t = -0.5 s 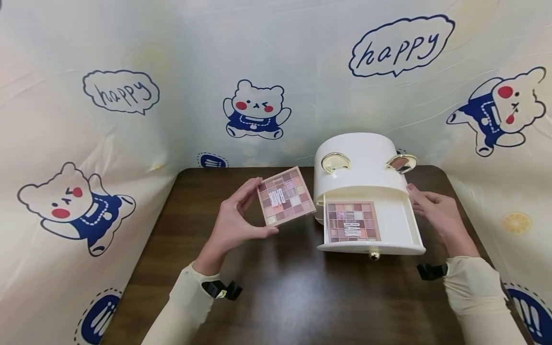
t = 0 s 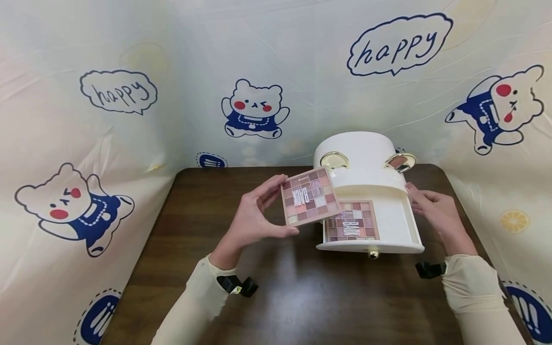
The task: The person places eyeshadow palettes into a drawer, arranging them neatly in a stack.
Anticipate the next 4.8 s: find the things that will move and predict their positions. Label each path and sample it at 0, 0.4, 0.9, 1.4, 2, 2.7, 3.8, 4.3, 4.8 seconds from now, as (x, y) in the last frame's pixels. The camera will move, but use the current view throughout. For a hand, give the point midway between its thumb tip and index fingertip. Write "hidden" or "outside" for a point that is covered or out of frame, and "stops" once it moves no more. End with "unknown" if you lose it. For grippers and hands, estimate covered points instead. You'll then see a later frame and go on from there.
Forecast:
pink square eyeshadow palette: (310, 197) (327, 200) (342, 204) (352, 211) (353, 216) (354, 220) stops
left hand: (284, 201) (301, 203) (315, 207) (323, 211) (326, 214) (332, 221) (313, 231) (341, 274) (367, 262)

